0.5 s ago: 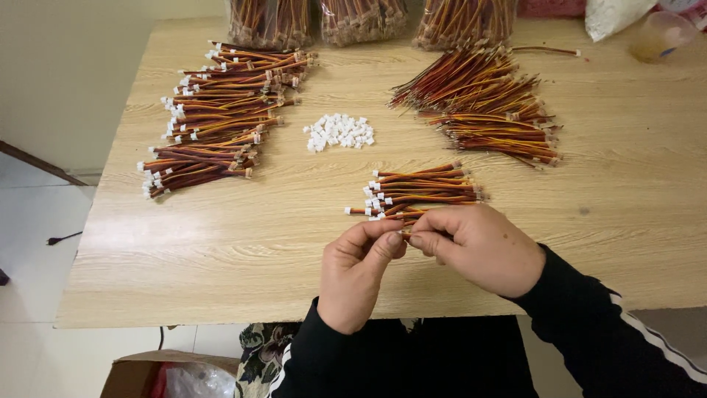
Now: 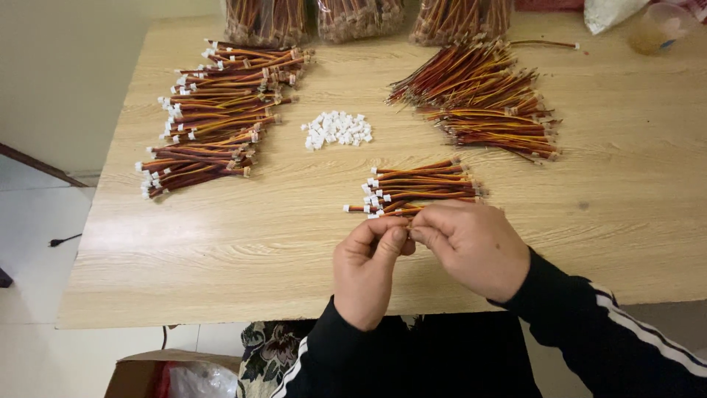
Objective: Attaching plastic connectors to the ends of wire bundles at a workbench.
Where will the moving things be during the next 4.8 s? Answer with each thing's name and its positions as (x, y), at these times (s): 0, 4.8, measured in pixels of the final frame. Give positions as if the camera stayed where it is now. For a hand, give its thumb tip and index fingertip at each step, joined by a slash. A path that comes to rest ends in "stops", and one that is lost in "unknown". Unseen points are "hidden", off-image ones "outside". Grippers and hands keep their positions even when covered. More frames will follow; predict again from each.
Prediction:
right hand: (412, 227)/(418, 239) (552, 354)/(533, 343)

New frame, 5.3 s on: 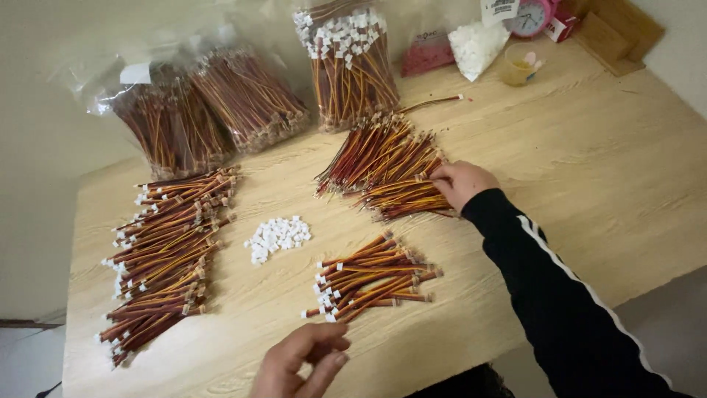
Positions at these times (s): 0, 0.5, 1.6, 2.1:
red-orange wire bundle: hidden hidden (324, 231) (341, 234)
left hand: (344, 356)/(346, 331) (342, 350)/(343, 331) (322, 251)/(324, 232) (302, 261)/(308, 259)
right hand: (433, 181)/(432, 179) (418, 186)/(414, 175) (322, 242)/(323, 240) (376, 202)/(380, 212)

